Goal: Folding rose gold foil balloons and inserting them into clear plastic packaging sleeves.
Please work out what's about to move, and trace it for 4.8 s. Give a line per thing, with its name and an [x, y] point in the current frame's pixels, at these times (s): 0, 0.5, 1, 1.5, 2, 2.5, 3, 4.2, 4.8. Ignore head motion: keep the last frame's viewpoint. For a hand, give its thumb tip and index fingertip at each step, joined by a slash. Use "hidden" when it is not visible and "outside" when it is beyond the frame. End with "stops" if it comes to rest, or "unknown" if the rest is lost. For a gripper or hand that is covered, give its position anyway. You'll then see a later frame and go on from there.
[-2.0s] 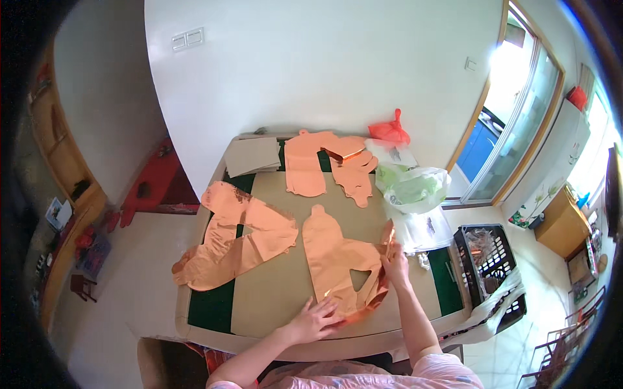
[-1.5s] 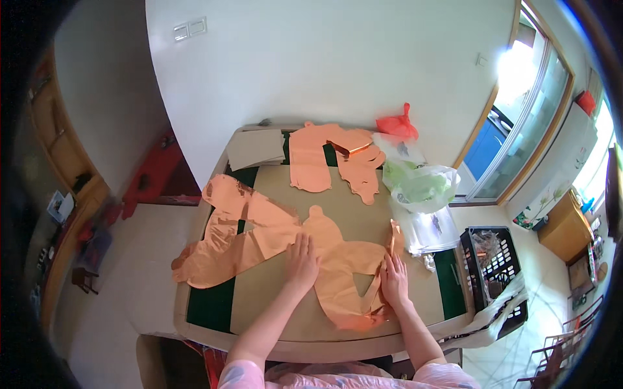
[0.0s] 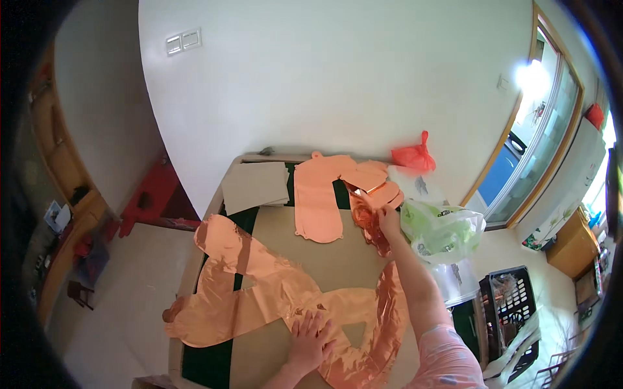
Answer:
rose gold A-shaped foil balloon: [346, 319] [296, 306] stops
wide rose gold foil balloon: [370, 216] [380, 222] [370, 321] [367, 317] [367, 317] [363, 307] [347, 322] stops
folded rose gold foil balloon: hidden hidden [373, 228] [365, 222] [371, 189] [373, 196] stops
left hand: [335, 343]/[330, 323] [330, 341]/[325, 324] [334, 352]/[348, 338] [336, 360]/[350, 347] [346, 366]/[353, 347] [337, 359]/[343, 339] [305, 353]/[300, 333] [340, 369]/[343, 347] [310, 277]/[313, 262]
right hand: [379, 210]/[382, 209] [402, 242]/[401, 239] [359, 378]/[356, 373] [357, 253]/[362, 249] [381, 172]/[382, 165] [363, 322]/[362, 306] unknown

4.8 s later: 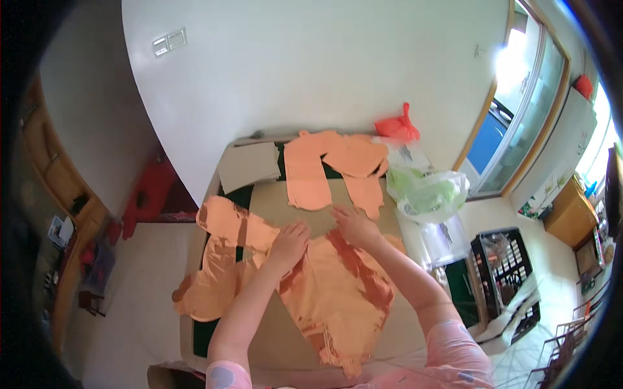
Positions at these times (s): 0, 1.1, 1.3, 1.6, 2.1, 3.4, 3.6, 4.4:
long curved rose gold foil balloon: [306, 170] [307, 166] [307, 167] [307, 167] [307, 166] [395, 130] [429, 170] [393, 224]
left hand: [307, 243]/[308, 229] [311, 214]/[313, 208] [309, 213]/[310, 212] [308, 203]/[307, 201] [305, 199]/[301, 192] [316, 185]/[305, 161] [317, 185]/[311, 166] [381, 215]/[384, 209]
right hand: [342, 225]/[335, 212] [322, 188]/[323, 191] [321, 189]/[322, 192] [319, 193]/[321, 195] [321, 193]/[321, 189] [467, 144]/[478, 129] [509, 180]/[519, 165] [440, 197]/[441, 182]

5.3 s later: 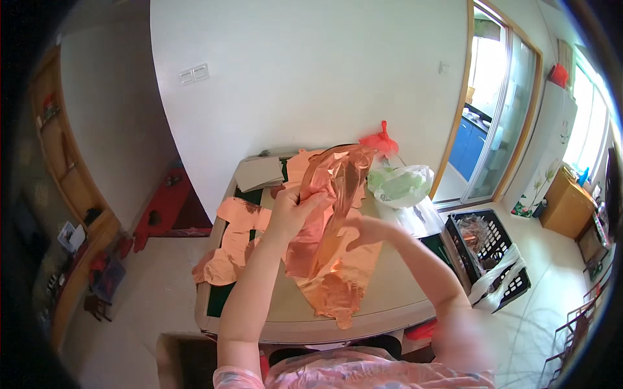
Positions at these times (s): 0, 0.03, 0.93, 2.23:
long curved rose gold foil balloon: [326, 209] [327, 209] [339, 255] [342, 259]
left hand: [319, 193]/[322, 193] [320, 195]/[322, 194] [323, 290]/[330, 280] [323, 286]/[319, 273]
right hand: [346, 242]/[335, 222] [344, 247]/[335, 232] [358, 238]/[352, 224] [359, 267]/[358, 254]

